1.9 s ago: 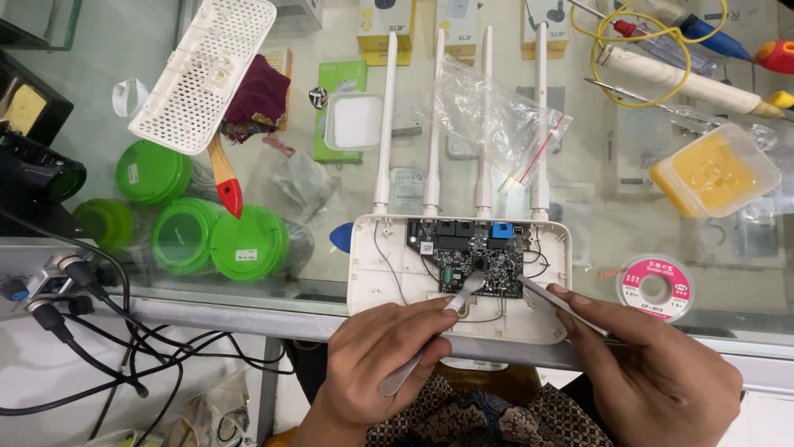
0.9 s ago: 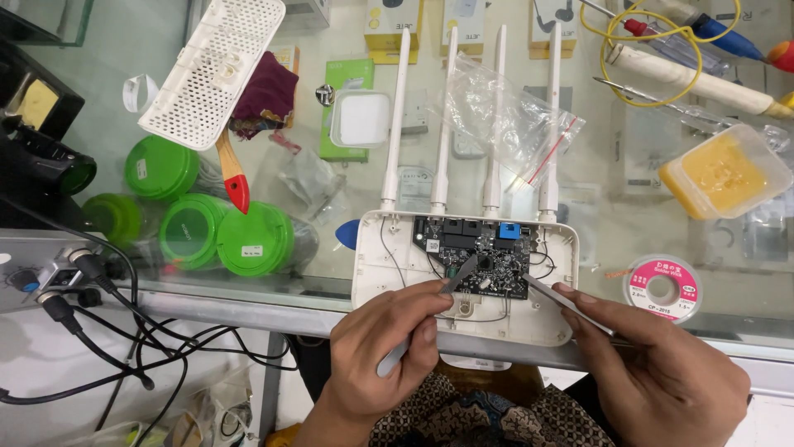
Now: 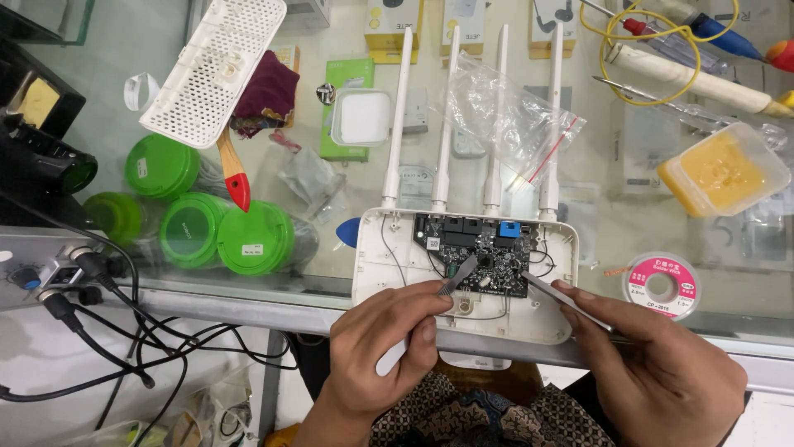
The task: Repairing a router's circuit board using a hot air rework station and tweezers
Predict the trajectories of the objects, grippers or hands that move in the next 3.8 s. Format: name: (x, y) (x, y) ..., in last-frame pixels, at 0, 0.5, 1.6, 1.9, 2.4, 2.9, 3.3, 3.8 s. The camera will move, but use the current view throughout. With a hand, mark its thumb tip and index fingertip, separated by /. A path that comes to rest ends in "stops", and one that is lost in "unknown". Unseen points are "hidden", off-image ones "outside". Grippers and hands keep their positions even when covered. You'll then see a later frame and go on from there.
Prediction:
flat metal spatula tool: (427, 315) (437, 316) (458, 334) (457, 334) (414, 345) (442, 222) (437, 223) (433, 230)
left hand: (430, 318)/(446, 301) (443, 319)/(458, 289) (453, 342)/(477, 319) (457, 341)/(476, 319) (435, 331)/(454, 313) (457, 213)/(462, 227) (448, 214)/(456, 229) (441, 220)/(450, 235)

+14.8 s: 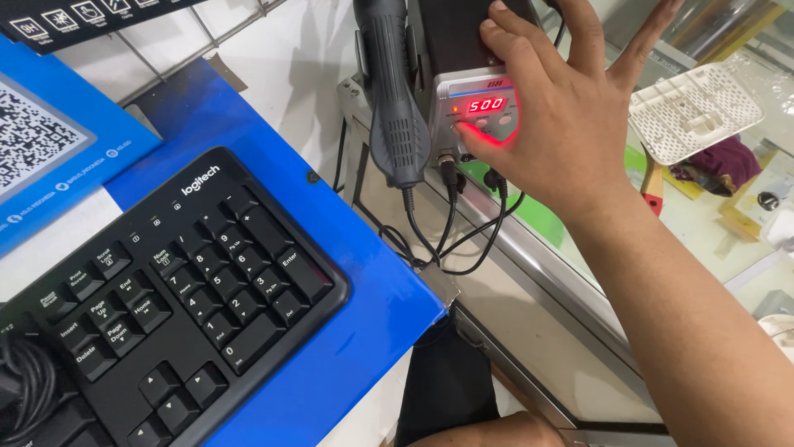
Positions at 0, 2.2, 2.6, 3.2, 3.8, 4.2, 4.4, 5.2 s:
black hot air gun: (391, 87) outside outside outside outside outside outside outside
right hand: (456, 110)/(488, 33) (759, 296)/(679, 246) outside outside outside outside outside outside

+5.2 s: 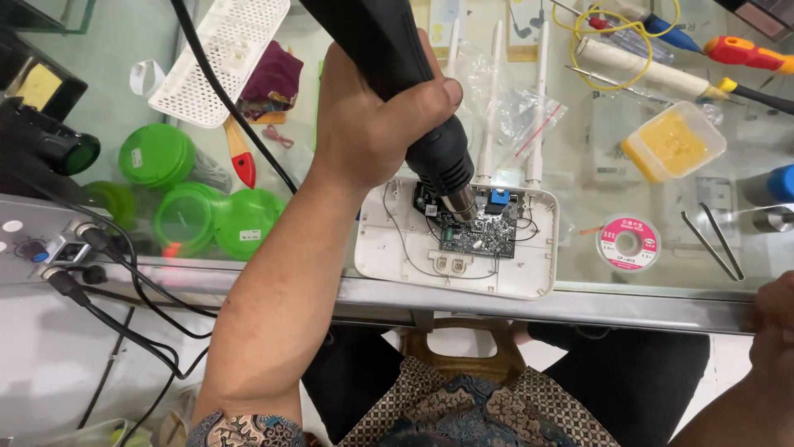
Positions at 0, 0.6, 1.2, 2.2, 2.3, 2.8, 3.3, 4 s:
black hot air gun: (397, 68) (405, 76) (409, 82) (413, 80) (413, 75) (414, 66) (420, 66) (412, 62)
left hand: (452, 89)/(430, 95) (456, 87)/(441, 86) (459, 90)/(439, 91) (465, 99)/(446, 89) (466, 96)/(447, 91) (471, 98)/(454, 94) (475, 95)/(460, 92) (466, 89)/(448, 82)
right hand: (772, 302)/(771, 325) (782, 328)/(785, 337) (772, 342)/(776, 327) (776, 337)/(769, 329) (784, 342)/(788, 342) (791, 324)/outside (791, 318)/outside outside

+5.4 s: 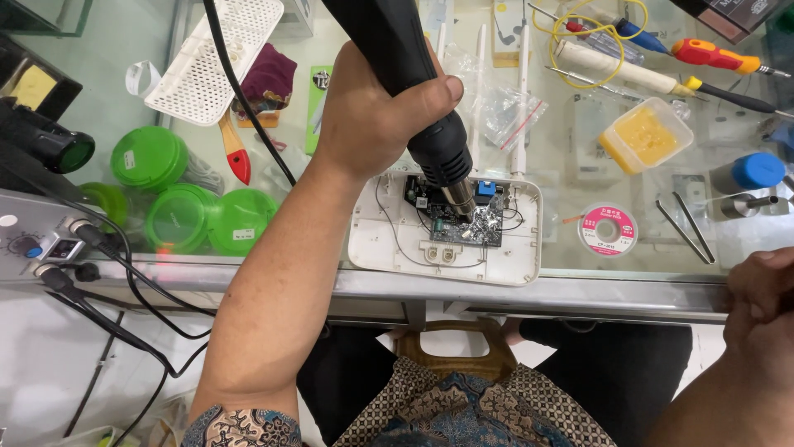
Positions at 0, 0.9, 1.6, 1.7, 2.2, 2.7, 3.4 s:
left hand: (455, 86)/(439, 87) (453, 82)/(434, 82) (451, 84)/(433, 83) (449, 84)/(432, 79) (438, 77)/(424, 72) (441, 80)/(427, 77) (446, 79)/(431, 75)
right hand: (762, 310)/(766, 270) (764, 306)/(762, 275) (769, 317)/(760, 294) (767, 315)/(761, 282) (767, 314)/(760, 288) (763, 319)/(761, 308) (752, 331)/(761, 320)

